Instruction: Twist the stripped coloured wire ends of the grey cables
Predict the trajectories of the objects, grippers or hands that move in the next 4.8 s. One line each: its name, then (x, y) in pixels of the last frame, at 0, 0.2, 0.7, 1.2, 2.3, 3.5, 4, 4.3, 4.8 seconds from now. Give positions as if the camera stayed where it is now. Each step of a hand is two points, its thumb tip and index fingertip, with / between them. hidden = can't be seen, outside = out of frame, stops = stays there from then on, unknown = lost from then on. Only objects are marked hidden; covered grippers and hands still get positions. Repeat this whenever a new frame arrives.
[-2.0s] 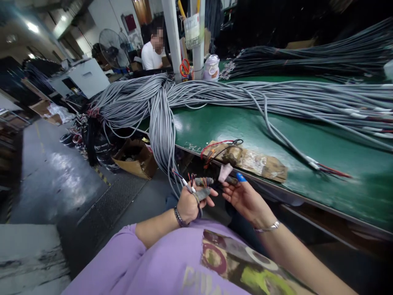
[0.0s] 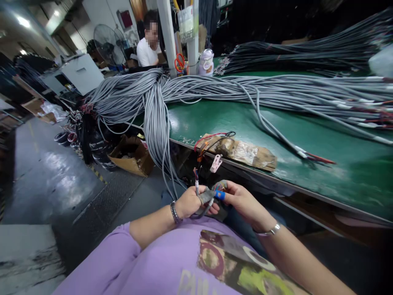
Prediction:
grey cables with stripped coloured wire ends: (204, 198) (203, 196) (196, 191) (195, 190) (195, 189) (201, 179) (198, 182) stops
left hand: (218, 192)/(214, 200) (218, 194)/(213, 202) (209, 183)/(207, 190) (212, 189)/(209, 197) (211, 187)/(207, 195) (217, 175)/(212, 182) stops
right hand: (215, 193)/(216, 191) (214, 193)/(216, 192) (212, 189)/(215, 195) (208, 185)/(210, 187) (207, 182)/(208, 184) (227, 153)/(212, 166) (230, 153)/(211, 166) (223, 155)/(212, 167) (224, 154)/(212, 163)

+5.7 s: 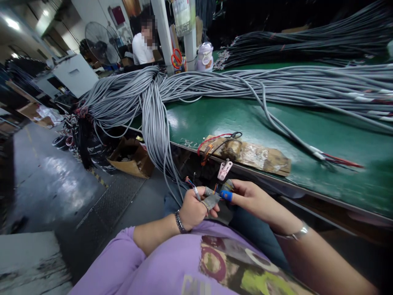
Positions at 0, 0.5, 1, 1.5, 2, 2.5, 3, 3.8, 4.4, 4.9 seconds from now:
grey cables with stripped coloured wire ends: (202, 197) (202, 198) (202, 197) (205, 190) (204, 189) (204, 192) (202, 194) (205, 190) (211, 201) (207, 196)
left hand: (221, 196)/(216, 202) (219, 196)/(214, 202) (220, 192)/(215, 201) (223, 184)/(220, 193) (221, 182)/(218, 191) (222, 186)/(219, 196) (219, 186)/(216, 195) (222, 185)/(219, 193) (232, 207)/(226, 216) (224, 192)/(220, 200)
right hand: (220, 194)/(224, 197) (220, 192)/(228, 200) (235, 168)/(228, 179) (231, 164)/(211, 176) (232, 162)/(210, 172) (235, 161)/(221, 172) (231, 165)/(220, 177) (232, 159)/(217, 170) (215, 193)/(221, 197) (236, 186)/(227, 188)

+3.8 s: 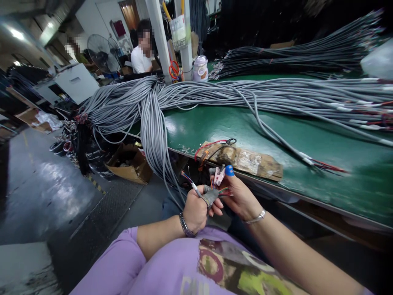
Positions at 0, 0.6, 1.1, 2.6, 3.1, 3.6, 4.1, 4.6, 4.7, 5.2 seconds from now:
grey cables with stripped coloured wire ends: (203, 195) (208, 207) (204, 201) (199, 201) (200, 202) (198, 199) (197, 196) (202, 196) stops
left hand: (219, 190)/(217, 199) (229, 213)/(223, 222) (221, 198)/(217, 205) (212, 196)/(213, 204) (216, 199)/(215, 210) (212, 195)/(212, 204) (212, 194)/(212, 202) (214, 190)/(216, 196) (215, 191)/(216, 197) (218, 193)/(217, 202)
right hand: (228, 165)/(214, 176) (212, 198)/(218, 202) (232, 191)/(224, 194) (213, 191)/(217, 199) (209, 194)/(213, 198) (210, 192)/(215, 197) (225, 171)/(217, 181) (225, 165)/(213, 175) (224, 165)/(213, 174) (230, 167)/(216, 177)

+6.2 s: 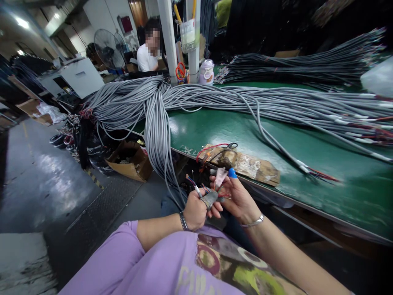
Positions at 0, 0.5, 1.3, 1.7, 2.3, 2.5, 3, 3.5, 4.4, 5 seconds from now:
grey cables with stripped coloured wire ends: (203, 195) (199, 193) (200, 192) (200, 194) (207, 207) (207, 207) (208, 205) (201, 201) stops
left hand: (218, 190)/(218, 199) (213, 186)/(213, 196) (214, 186)/(214, 195) (215, 189)/(213, 197) (227, 214)/(220, 223) (226, 211)/(218, 218) (228, 207)/(221, 215) (217, 198)/(215, 205) stops
right hand: (229, 168)/(216, 177) (228, 169)/(214, 178) (227, 169)/(211, 180) (230, 169)/(216, 178) (212, 200)/(217, 204) (219, 196)/(218, 200) (226, 202)/(227, 206) (223, 199)/(224, 204) (217, 198)/(220, 202) (213, 194)/(215, 198)

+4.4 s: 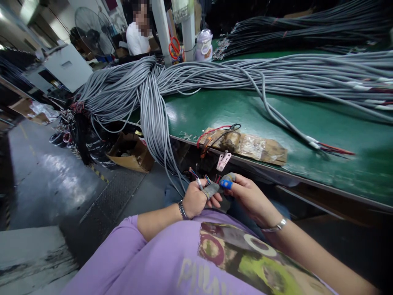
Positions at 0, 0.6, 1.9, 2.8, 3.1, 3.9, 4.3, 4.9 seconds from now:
grey cables with stripped coloured wire ends: (204, 188) (204, 186) (206, 178) (205, 180) stops
left hand: (220, 185)/(218, 195) (221, 184)/(216, 192) (224, 176)/(221, 184) (223, 172)/(221, 180) (223, 174)/(220, 182) (217, 169)/(215, 177) (216, 171)/(216, 180) (217, 172)/(216, 181)
right hand: (220, 183)/(223, 186) (216, 179)/(218, 182) (227, 151)/(219, 160) (229, 154)/(219, 161) (232, 152)/(220, 160) (231, 154)/(213, 163) (230, 153)/(214, 162) (232, 152)/(217, 162)

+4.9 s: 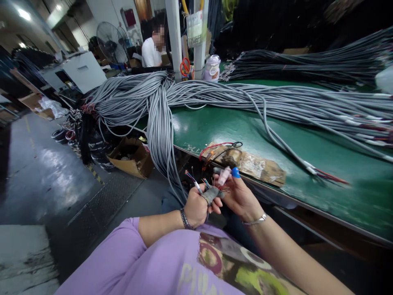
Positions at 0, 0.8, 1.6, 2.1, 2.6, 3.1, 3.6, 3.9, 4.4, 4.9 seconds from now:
grey cables with stripped coloured wire ends: (203, 193) (210, 202) (200, 195) (204, 189) (204, 190) (203, 196) (202, 194) (204, 192) (206, 191) (199, 191)
left hand: (218, 186)/(217, 194) (230, 209)/(222, 215) (217, 191)/(217, 199) (223, 187)/(221, 195) (223, 187)/(221, 195) (221, 194)/(218, 201) (216, 191)/(215, 200) (221, 187)/(220, 196) (223, 188)/(222, 197) (216, 187)/(215, 192)
right hand: (234, 169)/(219, 176) (222, 194)/(224, 201) (233, 183)/(229, 185) (231, 167)/(220, 175) (231, 165)/(221, 174) (223, 188)/(220, 193) (219, 190)/(223, 198) (237, 169)/(221, 179) unknown

